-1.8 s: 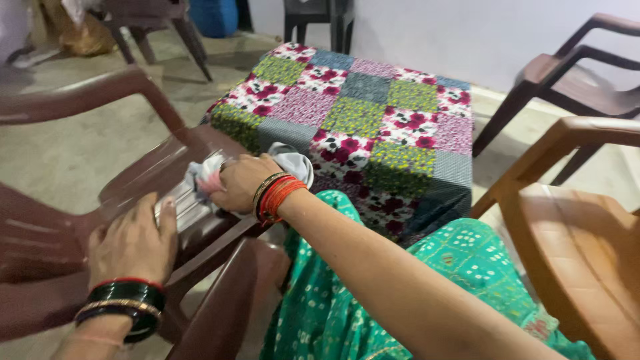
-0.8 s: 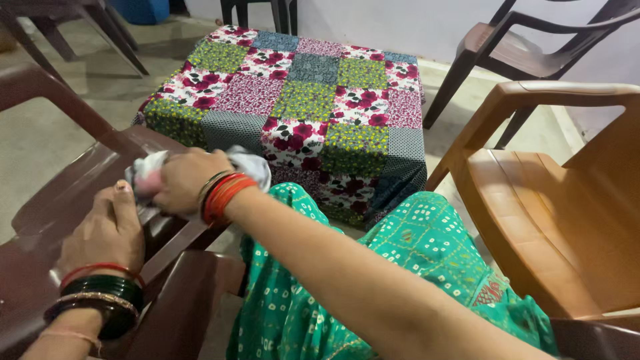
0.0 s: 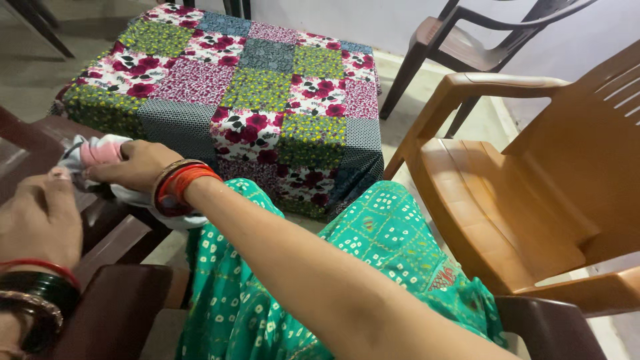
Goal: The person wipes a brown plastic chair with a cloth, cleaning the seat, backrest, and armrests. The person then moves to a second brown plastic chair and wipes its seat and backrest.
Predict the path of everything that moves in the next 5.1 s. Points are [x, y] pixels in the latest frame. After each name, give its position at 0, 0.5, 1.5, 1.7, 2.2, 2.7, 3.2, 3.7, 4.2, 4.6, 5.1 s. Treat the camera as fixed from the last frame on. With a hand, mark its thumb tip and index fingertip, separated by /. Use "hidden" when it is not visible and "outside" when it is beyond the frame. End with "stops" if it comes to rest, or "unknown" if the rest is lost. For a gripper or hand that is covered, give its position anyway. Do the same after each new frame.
grey and pink cloth: [112, 165] [116, 170] [142, 161] [143, 146] [119, 138] [51, 198] [99, 163] [116, 164] [117, 139] [128, 134] [123, 114]
dark brown plastic armchair: [30, 175] [32, 187] [95, 138] [84, 137] [15, 168] outside outside outside [25, 166] [48, 147] [75, 132]
left hand: [58, 166]/[55, 182] [99, 162]/[89, 186] [134, 150]/[114, 144] [132, 149]/[113, 145] [94, 155]/[81, 164] [21, 277]/outside [17, 196]/[10, 214] [25, 187]/[21, 210] [104, 149]/[95, 173] [123, 133]/[92, 146] [154, 111]/[109, 94]
right hand: [87, 179]/[109, 175] [99, 171]/[121, 173] [142, 152]/[135, 162] [136, 153]/[146, 162] [117, 148]/[120, 146] outside [47, 207]/[49, 193] [69, 208]/[69, 192] [124, 156]/[121, 147] [129, 151]/[121, 150] [136, 130]/[131, 137]

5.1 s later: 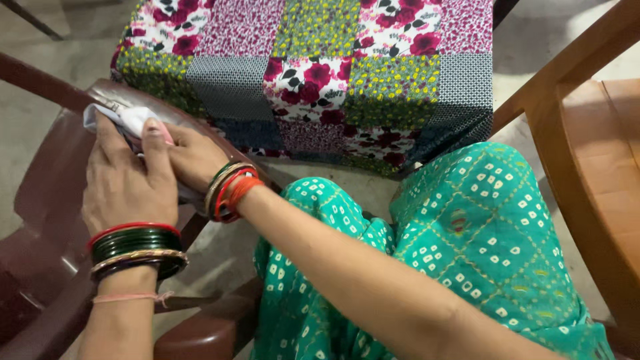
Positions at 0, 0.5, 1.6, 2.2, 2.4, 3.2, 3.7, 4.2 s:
grey and pink cloth: [135, 125] [169, 184] [75, 318] [110, 334] [113, 313] [108, 209] [105, 190] [173, 191]
dark brown plastic armchair: [65, 190] outside outside [27, 292] [2, 307] [118, 256] stops
left hand: [154, 133]/[99, 118] [93, 217]/[65, 189] [12, 351]/outside outside [62, 332]/[38, 339] [118, 253]/[93, 259] [134, 230]/[97, 234] [176, 229]/[158, 228]
right hand: [153, 143]/[154, 146] [116, 201]/[127, 193] [27, 316]/[47, 292] [74, 345]/[67, 330] [84, 321]/[83, 309] [105, 237]/[75, 230] [101, 213]/[73, 179] [175, 223]/[154, 188]

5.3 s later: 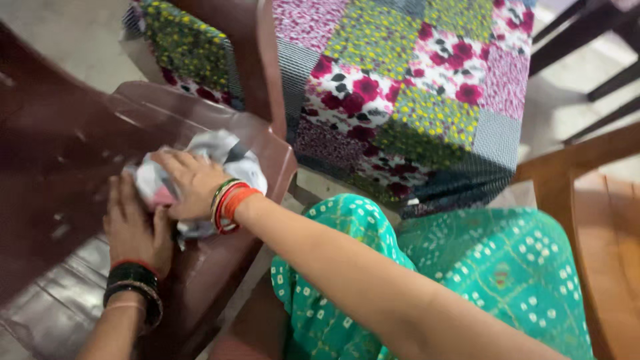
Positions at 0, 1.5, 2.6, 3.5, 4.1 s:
grey and pink cloth: [195, 178] [186, 137] [171, 141] [185, 205] [202, 120]
left hand: [164, 206]/[124, 168] [191, 180]/[168, 136] [182, 179]/[161, 134] [192, 240]/[173, 201] [209, 158]/[191, 118]
right hand: [170, 210]/[161, 157] [202, 179]/[193, 141] [180, 177]/[176, 143] [210, 243]/[197, 213] [214, 152]/[213, 118]

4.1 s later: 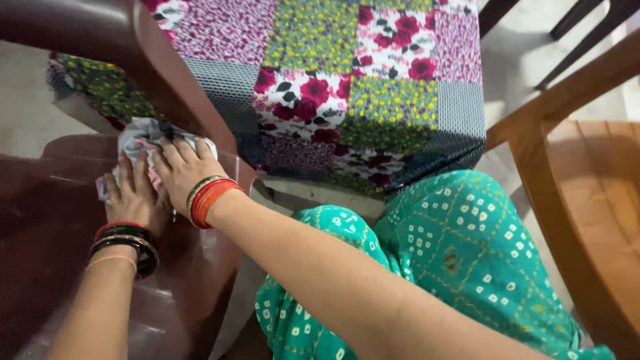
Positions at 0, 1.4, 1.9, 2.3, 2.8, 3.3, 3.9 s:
grey and pink cloth: [148, 155] [166, 229] [124, 236] [58, 253] [55, 258] [153, 232] [149, 212]
left hand: [168, 189]/[140, 154] [112, 286]/[59, 280] [133, 284]/[40, 296] [142, 289]/[105, 290] [139, 285]/[91, 289] [109, 288]/[59, 278] [106, 269]/[63, 261]
right hand: [165, 183]/[156, 151] [153, 277]/[124, 250] [114, 288]/[72, 263] [74, 298]/[44, 283] [61, 296]/[14, 296] [148, 271]/[109, 255] [163, 243]/[124, 219]

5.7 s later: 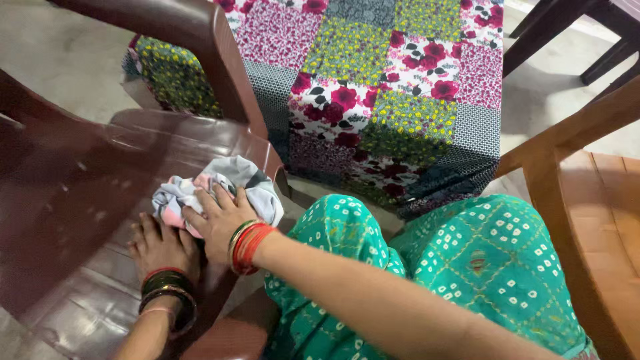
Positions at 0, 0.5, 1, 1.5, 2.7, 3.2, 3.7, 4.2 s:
grey and pink cloth: [218, 195] [199, 188] [204, 176] [205, 160] [215, 149] [220, 183] [212, 172] [229, 172]
left hand: [184, 229]/[161, 214] [172, 215]/[150, 210] [173, 215]/[146, 208] [175, 214]/[140, 206] [185, 218]/[152, 210] [173, 221]/[154, 212] [177, 218]/[150, 208] [182, 222]/[160, 213]
right hand: [210, 237]/[187, 205] [197, 227]/[173, 201] [201, 210]/[187, 179] [192, 192]/[188, 163] [204, 178]/[199, 143] [210, 221]/[203, 182] [199, 209]/[193, 172] [214, 206]/[206, 170]

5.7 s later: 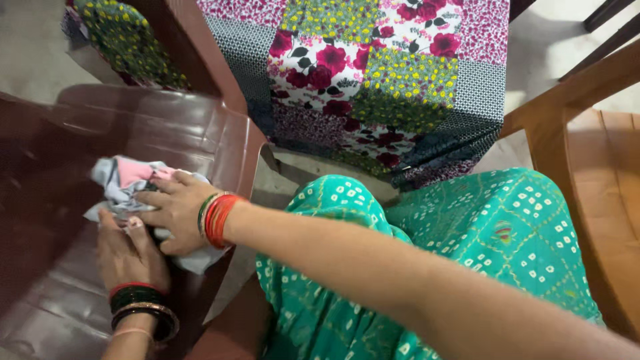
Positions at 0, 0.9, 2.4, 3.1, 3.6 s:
grey and pink cloth: [148, 200] [141, 110] [50, 145] [179, 188] outside
left hand: [137, 220]/[99, 209] [154, 220]/[108, 210] [174, 223]/[116, 213] [145, 220]/[114, 231] outside
right hand: [162, 240]/[131, 202] [138, 158]/[128, 108] [75, 181]/[43, 162] [193, 210]/[170, 196] outside

